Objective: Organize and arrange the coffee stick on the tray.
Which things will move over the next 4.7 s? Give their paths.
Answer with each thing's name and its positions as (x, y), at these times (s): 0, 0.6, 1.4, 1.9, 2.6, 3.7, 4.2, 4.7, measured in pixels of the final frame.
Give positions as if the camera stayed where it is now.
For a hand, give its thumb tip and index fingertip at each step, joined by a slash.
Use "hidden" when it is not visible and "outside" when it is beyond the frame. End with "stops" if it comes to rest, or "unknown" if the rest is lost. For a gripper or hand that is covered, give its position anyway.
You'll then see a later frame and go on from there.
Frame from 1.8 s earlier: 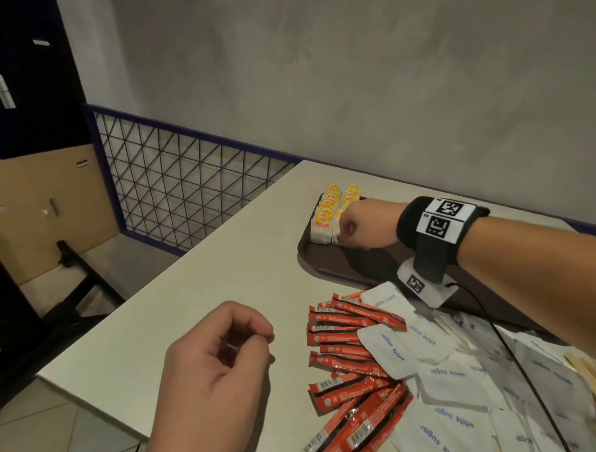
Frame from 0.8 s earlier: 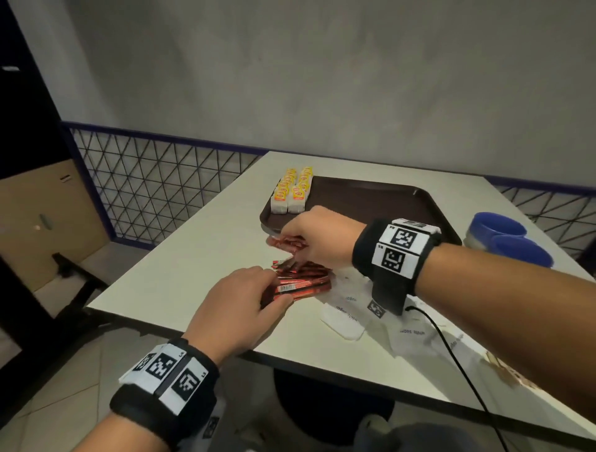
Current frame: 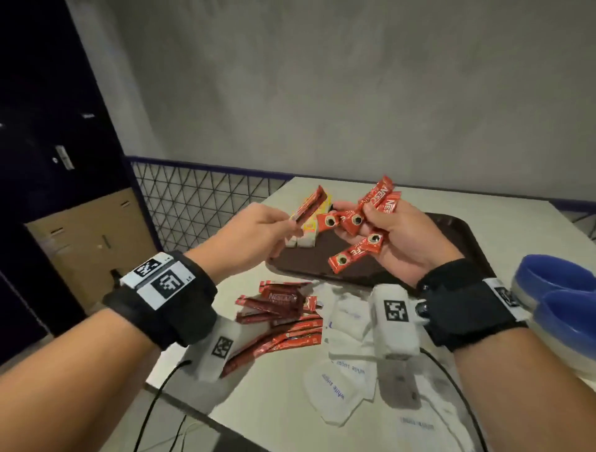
bunch of red coffee sticks: (363, 222) (374, 201) (336, 203) (323, 194) (282, 193) (286, 205) (288, 204) (286, 200)
red Nescafe coffee stick: hidden hidden hidden (343, 211) (361, 198) (344, 211) (347, 215) (353, 222)
left hand: (293, 222)/(297, 245) (344, 211)/(342, 225) (336, 203)/(345, 219) (330, 209)/(337, 212) (284, 187)/(290, 197) (289, 206)/(294, 215) (291, 204)/(295, 215) (290, 201)/(293, 209)
right hand: (365, 205)/(354, 202) (375, 188)/(360, 187) (333, 198)/(326, 195) (331, 200)/(332, 208) (363, 193)/(360, 193) (347, 209)/(352, 202) (356, 212)/(361, 209) (354, 218)/(365, 217)

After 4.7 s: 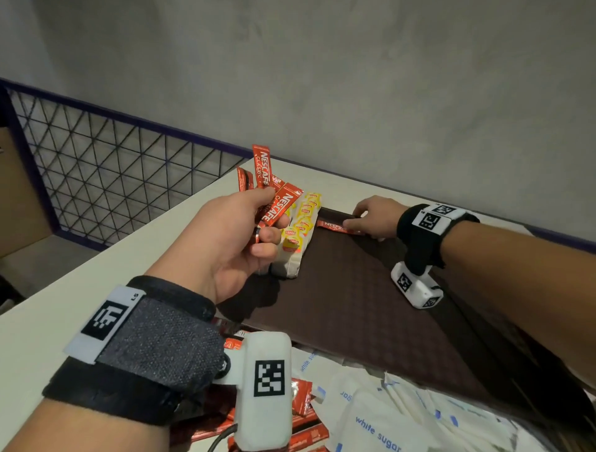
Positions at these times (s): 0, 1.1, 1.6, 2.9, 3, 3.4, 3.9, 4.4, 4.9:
bunch of red coffee sticks: (268, 191) (274, 196) (336, 197) (330, 205) (329, 204) (309, 198) (303, 194) (291, 183) (265, 183)
red Nescafe coffee stick: hidden hidden (345, 160) (363, 176) (367, 173) (347, 187) (333, 195) (352, 173) (357, 212)
red Nescafe coffee stick: hidden hidden hidden hidden hidden hidden hidden (297, 199) (269, 196)
left hand: (273, 193)/(278, 208) (278, 198)/(282, 214) (341, 200)/(340, 209) (342, 213)/(341, 223) (339, 213)/(338, 223) (321, 204)/(325, 215) (323, 187)/(328, 208) (301, 170)/(314, 195) (268, 183)/(286, 188)
right hand: (342, 223)/(354, 223) (336, 224)/(342, 225) (413, 127)/(398, 144) (358, 184)/(362, 193) (366, 178)/(370, 187) (359, 185)/(346, 186) (343, 192)/(351, 191) (387, 187)/(384, 188) (382, 219)/(381, 222)

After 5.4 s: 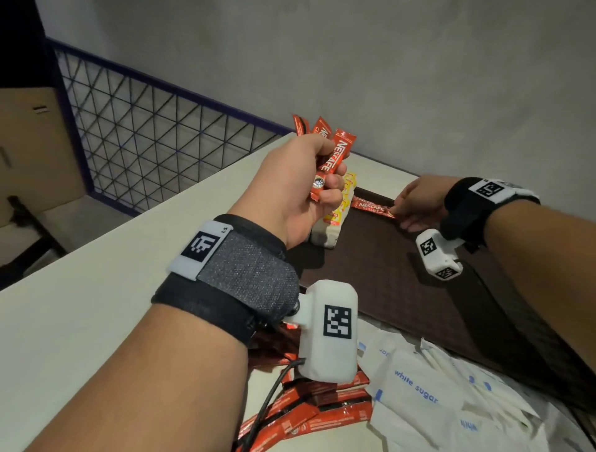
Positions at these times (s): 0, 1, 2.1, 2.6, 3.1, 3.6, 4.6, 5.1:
bunch of red coffee sticks: (328, 154) (332, 155) (351, 139) (315, 132) (299, 125) (306, 115) (306, 118) (301, 117)
red Nescafe coffee stick: (331, 164) (336, 170) (367, 148) (394, 188) (372, 212) (372, 210) (374, 221) (374, 221)
left hand: (331, 151)/(341, 157) (337, 156)/(343, 162) (363, 145)/(379, 163) (342, 152)/(347, 151) (332, 148)/(331, 150) (335, 138)/(342, 146) (334, 140)/(342, 149) (329, 140)/(336, 147)
right hand: (393, 216)/(395, 212) (378, 214)/(377, 211) (367, 134)/(372, 131) (401, 195)/(397, 195) (370, 214)/(371, 209) (371, 202)/(371, 203) (383, 199)/(377, 201) (380, 205)/(378, 196)

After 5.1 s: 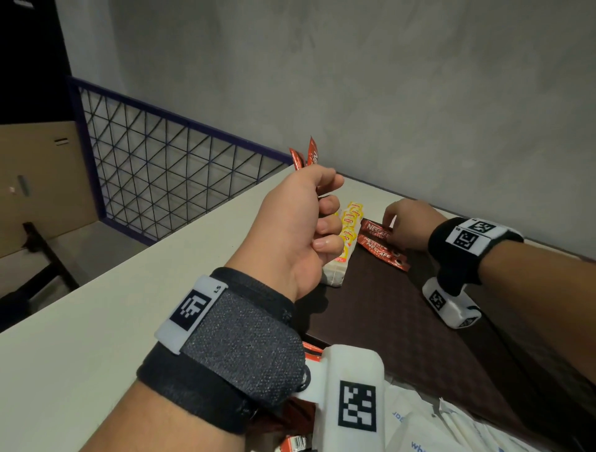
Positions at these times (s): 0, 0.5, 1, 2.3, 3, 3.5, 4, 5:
bunch of red coffee sticks: (305, 157) (307, 158) (304, 158) (306, 158) (307, 157) (317, 173) (363, 206) (385, 185)
red Nescafe coffee stick: (377, 229) (370, 233) (373, 227) (389, 226) stops
red Nescafe coffee stick: (383, 253) (383, 253) (383, 253) (380, 236) (375, 236) (369, 234) (405, 239) (405, 239)
red Nescafe coffee stick: hidden hidden hidden hidden hidden hidden (368, 206) (404, 186)
left hand: (333, 179)/(341, 187) (335, 181)/(342, 188) (333, 182)/(339, 189) (335, 181)/(342, 188) (335, 177)/(342, 189) (330, 162)/(345, 190) (369, 224)/(404, 230) (391, 201)/(392, 209)
right hand: (389, 237)/(386, 228) (386, 230)/(387, 233) (387, 238)/(389, 237) (381, 245)/(383, 231) (379, 241)/(379, 230) (377, 241)/(375, 234) (407, 163)/(388, 152) (401, 190)/(389, 170)

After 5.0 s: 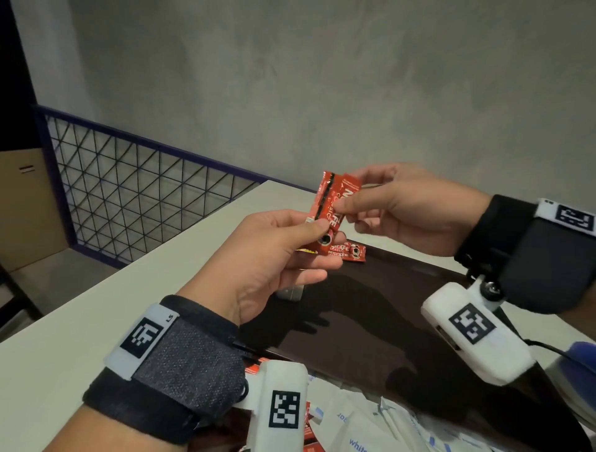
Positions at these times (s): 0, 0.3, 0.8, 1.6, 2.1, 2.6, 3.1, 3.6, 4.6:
bunch of red coffee sticks: (322, 207) (294, 196) (289, 192) (287, 192) (286, 191) (285, 191) (284, 190) (271, 191) (255, 186)
red Nescafe coffee stick: (340, 207) (362, 183) (339, 258) (342, 262) (339, 266) (344, 266) (353, 271) (358, 272) (317, 234)
left hand: (328, 221)/(332, 227) (307, 209)/(308, 219) (300, 204)/(303, 213) (296, 207)/(299, 215) (298, 205)/(298, 213) (296, 206)/(297, 212) (296, 205)/(296, 211) (283, 213)/(295, 210) (313, 222)/(276, 215)
right hand: (336, 211)/(329, 193) (353, 192)/(350, 189) (343, 261)/(347, 256) (341, 259)/(344, 257) (344, 272)/(346, 269) (346, 262)/(349, 259) (360, 275)/(358, 270) (353, 288)/(371, 283) (327, 245)/(328, 249)

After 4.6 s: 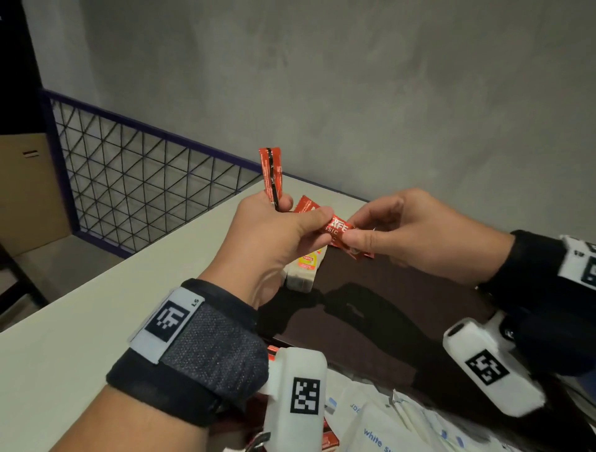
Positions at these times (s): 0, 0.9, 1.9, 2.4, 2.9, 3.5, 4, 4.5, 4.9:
bunch of red coffee sticks: (272, 175) (252, 173) stops
red Nescafe coffee stick: (333, 226) (351, 251) (350, 255) (350, 263) (350, 263) (350, 263) (350, 263) (349, 262) (346, 251)
left hand: (329, 214)/(293, 205) (297, 190)/(292, 192) (297, 194)/(293, 196) stops
right hand: (345, 236)/(344, 242) (355, 255)/(349, 242) (343, 250)/(351, 244) (348, 250)/(354, 249) (348, 253)/(350, 247) (354, 250)/(352, 240) (353, 244)/(349, 233) (350, 265)/(360, 262) (353, 260)/(355, 250)

